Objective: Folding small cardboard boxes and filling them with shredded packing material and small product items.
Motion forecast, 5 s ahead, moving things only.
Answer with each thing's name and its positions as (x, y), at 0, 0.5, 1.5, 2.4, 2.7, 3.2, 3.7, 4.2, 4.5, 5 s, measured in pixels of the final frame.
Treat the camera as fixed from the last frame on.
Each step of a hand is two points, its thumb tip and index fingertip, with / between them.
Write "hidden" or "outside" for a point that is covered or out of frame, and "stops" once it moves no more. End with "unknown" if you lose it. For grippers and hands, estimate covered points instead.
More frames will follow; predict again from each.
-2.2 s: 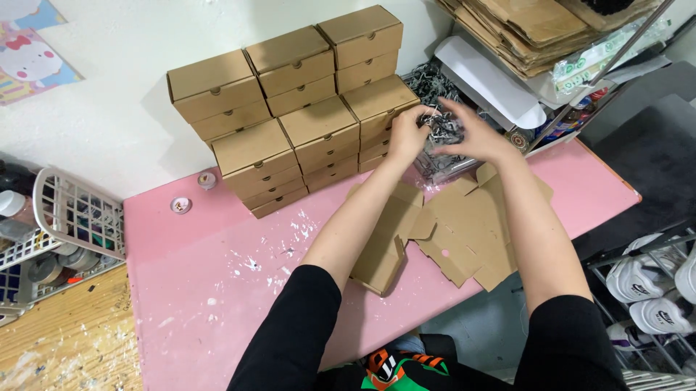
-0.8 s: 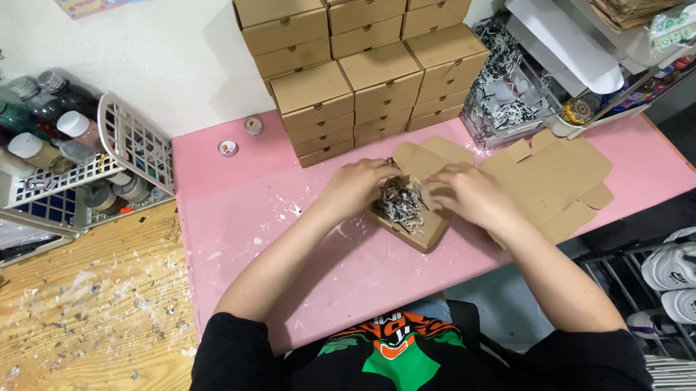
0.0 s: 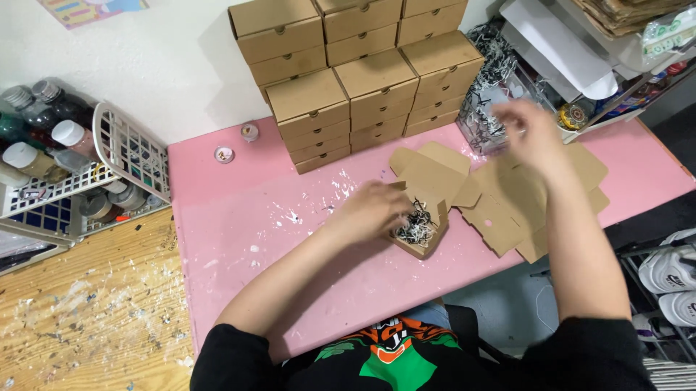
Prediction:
small cardboard box: (422, 209) (404, 200) (386, 203) (329, 219) stops
clump of black and white shredded paper: (414, 225) (408, 211) (378, 205) (306, 227) stops
small clear plastic bag: hidden hidden (515, 94) (340, 182) (334, 189) (328, 206) (345, 203) (342, 223) (331, 228) (310, 210)
small round pink trinket: (223, 154) (223, 154) (223, 154) (223, 154) (223, 154) (223, 154) (223, 160) (309, 204) hidden hidden
left hand: (400, 220)/(403, 208) (399, 236)/(391, 225) (377, 209)/(375, 192) (332, 184)/(328, 155) (330, 187)/(324, 161) (330, 197)/(329, 173) (233, 162)/(196, 145) (298, 211)/(277, 171) (325, 216)/(328, 198) (290, 188)/(289, 189)
right hand: (504, 126)/(490, 112) (483, 112)/(505, 96) (520, 78)/(521, 74) (357, 177)/(353, 160) (348, 186)/(342, 156) (350, 196)/(354, 187) (363, 185)/(359, 184) (355, 198)/(351, 200) (345, 207)/(339, 208) (341, 223)/(328, 200)

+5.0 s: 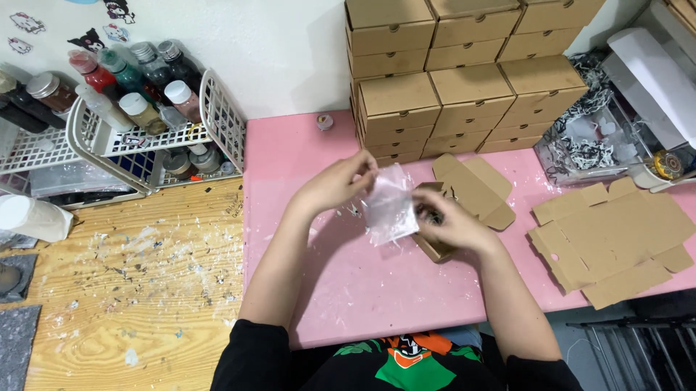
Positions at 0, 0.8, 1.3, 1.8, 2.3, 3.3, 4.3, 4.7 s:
small cardboard box: (455, 213) (455, 213) (455, 213) (455, 213) (455, 213) (455, 213) (487, 214) (490, 229)
small clear plastic bag: (389, 204) (345, 187) (307, 189) (303, 244) (336, 251) (459, 178) (522, 218) (522, 218)
small round pink trinket: hidden (380, 205) (407, 179) (389, 170) (387, 193) (461, 190) (503, 237) (503, 237)
left hand: (376, 178)/(374, 179) (357, 176)/(354, 171) (369, 186)/(364, 179) (378, 202)/(380, 195) (385, 215)/(389, 208) (415, 184)/(413, 150) (452, 253)/(442, 183) (450, 264)/(455, 195)
right hand: (417, 223)/(408, 198) (396, 218)/(395, 195) (412, 189)/(412, 175) (414, 180)/(403, 149) (416, 198)/(384, 181) (463, 189)/(459, 171) (525, 204)/(542, 196) (516, 208)/(537, 196)

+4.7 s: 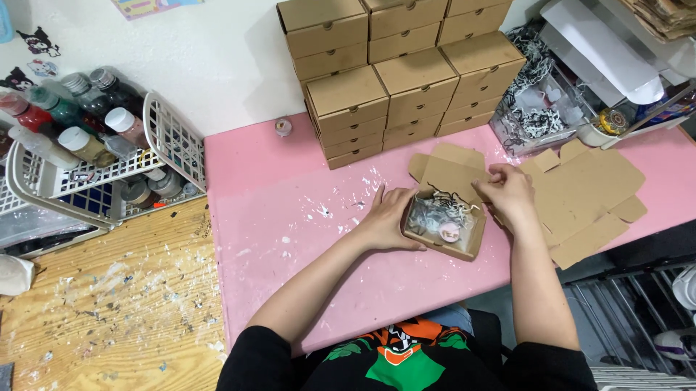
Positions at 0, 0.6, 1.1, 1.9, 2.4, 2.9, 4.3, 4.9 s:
small cardboard box: (445, 212) (438, 204) (426, 190) (420, 187) (406, 184) (408, 184) (519, 70) (509, 31)
left hand: (421, 251)/(415, 183) (410, 248)/(415, 194) (407, 235)/(366, 162) (412, 221)/(364, 161) (401, 211)/(363, 164) (388, 194)/(369, 163) (367, 156)/(329, 119) (318, 70)/(284, 53)
right hand: (475, 185)/(493, 170) (470, 176)/(475, 160) (451, 180)/(452, 165) (454, 178)/(446, 167) (423, 202)/(436, 164) (426, 201)/(429, 170) (539, 81)/(541, 73) (496, 28)/(525, 14)

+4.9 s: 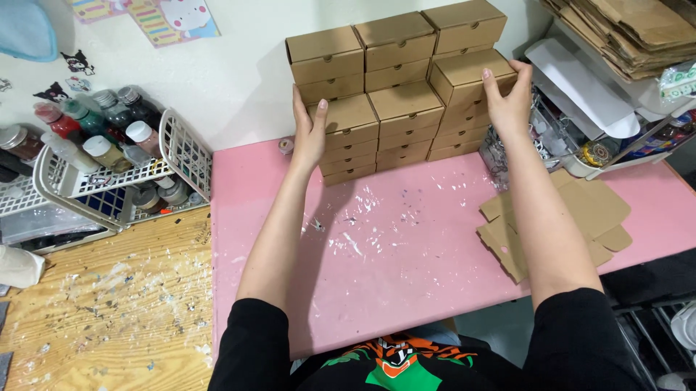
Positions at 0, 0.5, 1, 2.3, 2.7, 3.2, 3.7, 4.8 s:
small cardboard box: (560, 226) (560, 226) (558, 225) (421, 151) (419, 167) (405, 165) (403, 179) (415, 154)
left hand: (323, 102)/(295, 86) (318, 98)/(293, 85) (405, 190)/(405, 175) (362, 179)/(365, 161) (373, 247)/(365, 144) (384, 209)/(360, 144) (380, 241)/(360, 138) (376, 197)/(373, 184)
right hand: (486, 73)/(512, 62) (486, 72)/(514, 63) (474, 244)/(495, 239) (450, 183)/(501, 156) (435, 176)/(443, 155) (457, 186)/(448, 155) (438, 214)/(445, 153) (413, 198)/(409, 193)

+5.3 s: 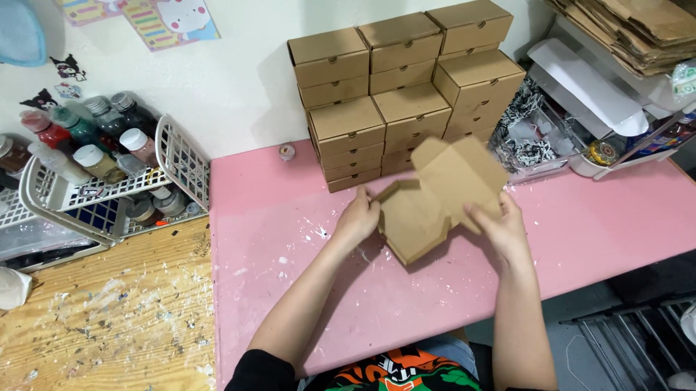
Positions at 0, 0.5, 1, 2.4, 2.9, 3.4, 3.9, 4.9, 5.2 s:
small cardboard box: (478, 76) (478, 76) (431, 90) (382, 103) stops
small cardboard box: (430, 206) (424, 238) stops
clump of black and white shredded paper: hidden hidden hidden hidden (537, 124) (505, 122) (438, 149) (406, 259) (412, 253)
left hand: (376, 203)/(373, 196) (384, 206)/(368, 197) (344, 153)/(313, 130) (422, 155)/(420, 136) (530, 162)/(529, 117) (496, 132)/(503, 114) (428, 160)/(447, 142) (393, 238)/(396, 227) (408, 266)/(404, 262)
right hand: (475, 203)/(483, 185) (468, 149)/(527, 102) (417, 119)/(461, 76) (518, 162)/(527, 141) (536, 131)/(542, 117) (521, 155)/(520, 140) (547, 141)/(550, 122) (420, 262)/(414, 251) (455, 223)/(446, 211)

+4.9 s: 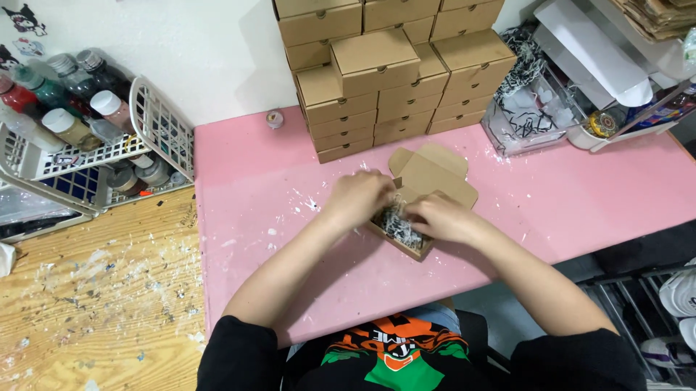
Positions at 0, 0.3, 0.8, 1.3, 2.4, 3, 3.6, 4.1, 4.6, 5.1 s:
small cardboard box: (415, 206) (415, 206) (416, 201) (411, 199) (410, 202) (396, 210) stops
clump of black and white shredded paper: (400, 225) (406, 219) (406, 223) (402, 222) (399, 218) (389, 213) stops
small clear plastic bag: hidden hidden hidden (520, 114) (547, 89) (396, 155) (399, 160) (398, 158) (406, 162) (403, 167)
left hand: (387, 203)/(391, 192) (403, 232)/(398, 228) (398, 229)/(401, 224) (394, 228)/(396, 220) (412, 198)/(407, 178) (375, 153)/(383, 148) (383, 166)/(379, 156) (384, 165)/(378, 154) (333, 145)/(321, 140) (283, 128)/(260, 106)
right hand: (414, 228)/(408, 216) (451, 188)/(443, 176) (503, 128)/(514, 105) (515, 111)/(521, 101) (548, 80)/(551, 78) (404, 183)/(406, 174) (419, 167)/(418, 164) (415, 171)/(423, 148) (426, 168)/(426, 168) (422, 169)/(422, 169)

